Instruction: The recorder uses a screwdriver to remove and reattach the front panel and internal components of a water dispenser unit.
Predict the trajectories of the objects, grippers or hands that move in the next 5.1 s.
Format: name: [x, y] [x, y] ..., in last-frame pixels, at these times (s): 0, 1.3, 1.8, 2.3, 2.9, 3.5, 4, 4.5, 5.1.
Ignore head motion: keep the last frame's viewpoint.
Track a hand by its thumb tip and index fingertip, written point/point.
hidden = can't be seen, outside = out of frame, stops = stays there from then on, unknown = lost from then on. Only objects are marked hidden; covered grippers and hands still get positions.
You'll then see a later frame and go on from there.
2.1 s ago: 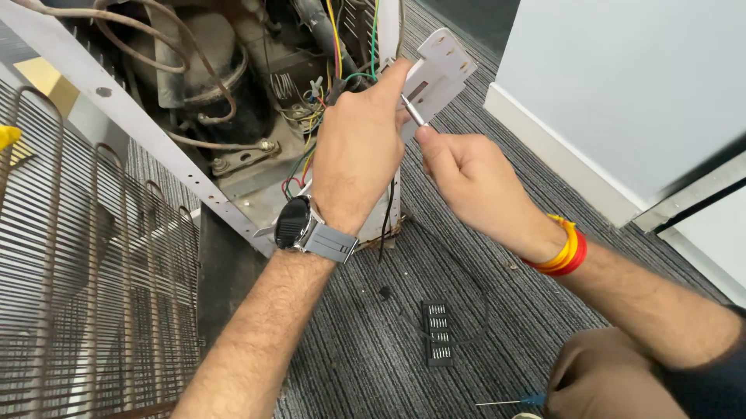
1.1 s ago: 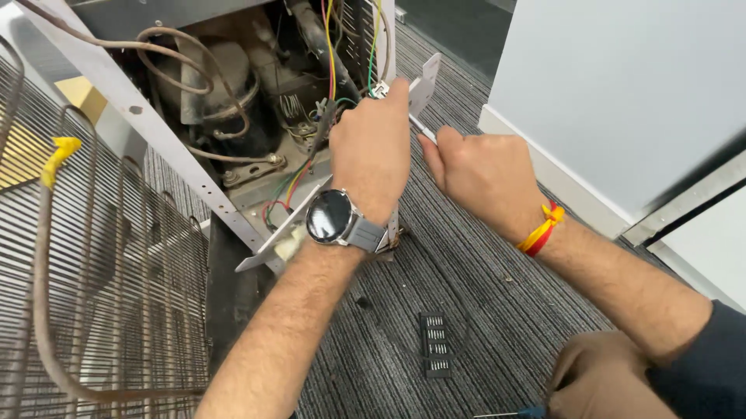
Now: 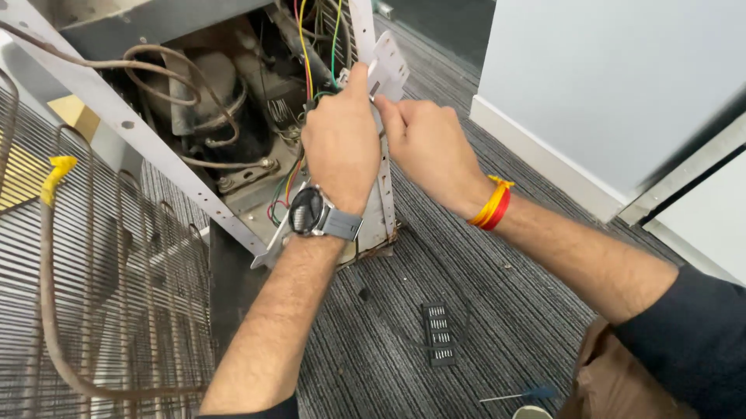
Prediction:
white plastic panel: [375, 122] [301, 197] [379, 129] [371, 131] [374, 131] [371, 129] [370, 131] stops
silver precision screwdriver: [379, 105] hidden [386, 65] [380, 74] [374, 76] [399, 93] [395, 83] [367, 75] [399, 100]
left hand: [363, 103]/[356, 67] [381, 76]/[363, 76] [384, 89]/[363, 41] [375, 88]/[356, 43] [376, 92]/[357, 45] [369, 91]/[354, 41] [366, 92]/[356, 45] [365, 91]/[351, 42] [364, 91]/[345, 39]
right hand: [380, 100]/[394, 133] [403, 79]/[440, 66] [394, 67]/[420, 81] [388, 73]/[406, 107] [382, 77]/[392, 110] [384, 73]/[393, 109] [373, 80]/[388, 92] [371, 79]/[376, 111] [379, 77]/[389, 111]

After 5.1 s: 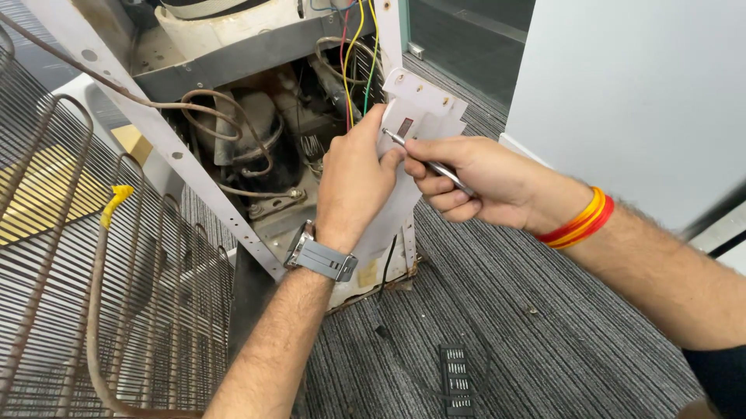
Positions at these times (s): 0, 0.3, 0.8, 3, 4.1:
white plastic panel: [400, 192] [401, 190] [401, 191] [336, 213] [395, 152]
left hand: [399, 151]/[384, 104] [401, 149]/[387, 104] [399, 151]/[384, 104] [393, 133]/[393, 101] [389, 147]/[381, 113]
right hand: [414, 142]/[421, 174] [414, 140]/[414, 175] [415, 140]/[431, 169] [429, 110]/[430, 120] [409, 131]/[422, 165]

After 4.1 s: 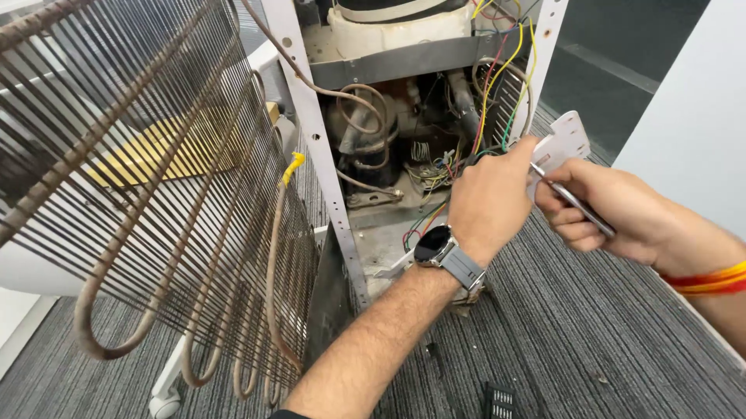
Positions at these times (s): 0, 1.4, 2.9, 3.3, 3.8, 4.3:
white plastic panel: [533, 186] [526, 183] [523, 192] [526, 194] [524, 196] [444, 232]
silver precision screwdriver: [572, 199] [564, 200] [529, 174] [564, 190] [563, 199] hidden
left hand: [528, 180]/[531, 148] [524, 178]/[531, 150] [521, 176]/[519, 158] [527, 184]/[526, 158] [520, 184]/[524, 155] [519, 183]/[517, 162]
right hand: [549, 170]/[555, 206] [544, 179]/[541, 206] [538, 178]/[523, 187] [538, 185]/[538, 174] [547, 178]/[520, 197] [536, 181]/[528, 190]

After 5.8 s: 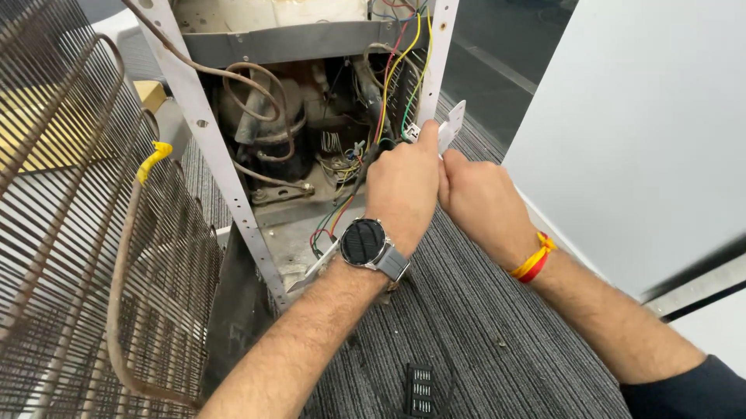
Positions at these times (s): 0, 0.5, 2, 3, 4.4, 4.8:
white plastic panel: [364, 221] [420, 202] [413, 187] [425, 185] stops
silver precision screwdriver: hidden [549, 188] [492, 412] stops
left hand: [433, 156]/[427, 138] [437, 177]/[434, 133] [342, 273]/[314, 219] [348, 259]/[338, 238] [329, 269]/[320, 236] [338, 269]/[322, 241]
right hand: [435, 165]/[452, 177] [510, 176]/[534, 192] [373, 257]/[379, 234] [351, 260]/[348, 236] [334, 270]/[331, 256] [342, 271]/[339, 266]

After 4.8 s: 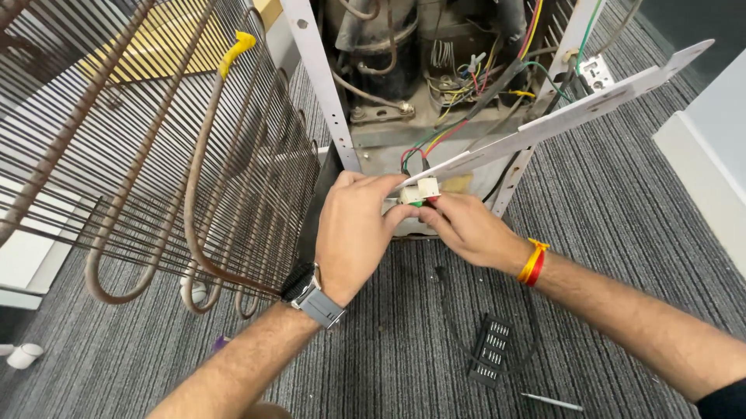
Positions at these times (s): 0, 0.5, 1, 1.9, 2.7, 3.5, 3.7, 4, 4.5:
white plastic panel: [548, 125] [546, 127] [548, 128] [538, 129] [514, 153] stops
left hand: [413, 211]/[402, 178] [415, 207]/[404, 176] [420, 205]/[411, 176] [426, 212]/[413, 158] [406, 339]/[408, 306] [383, 254]/[381, 239] [369, 251]/[378, 222] [370, 266]/[376, 251] [367, 276]/[375, 263]
right hand: [421, 214]/[420, 207] [419, 211]/[409, 216] [418, 212]/[411, 221] [527, 246]/[535, 245] [561, 301]/[566, 300] [394, 330]/[399, 330] [388, 312]/[386, 309] [398, 322]/[392, 319] [436, 315]/[429, 305]

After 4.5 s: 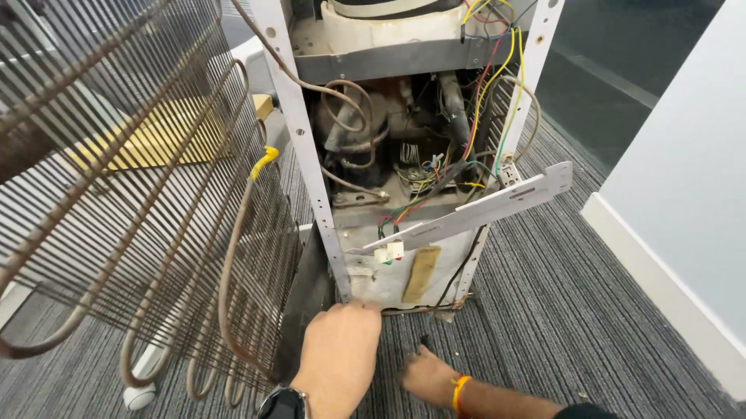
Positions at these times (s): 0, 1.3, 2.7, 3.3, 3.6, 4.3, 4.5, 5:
black power cord: [524, 412] [524, 412] [524, 412] [524, 412] [524, 412] outside [525, 378] [546, 365]
left hand: [358, 338]/[365, 325] [111, 303]/[110, 281] unknown
right hand: [419, 389]/[411, 379] [573, 320]/[576, 313] [578, 367]/[579, 365] [541, 358]/[543, 358] [515, 341]/[518, 336] [491, 316]/[495, 319] [554, 266]/[553, 273] [550, 333]/[550, 321]

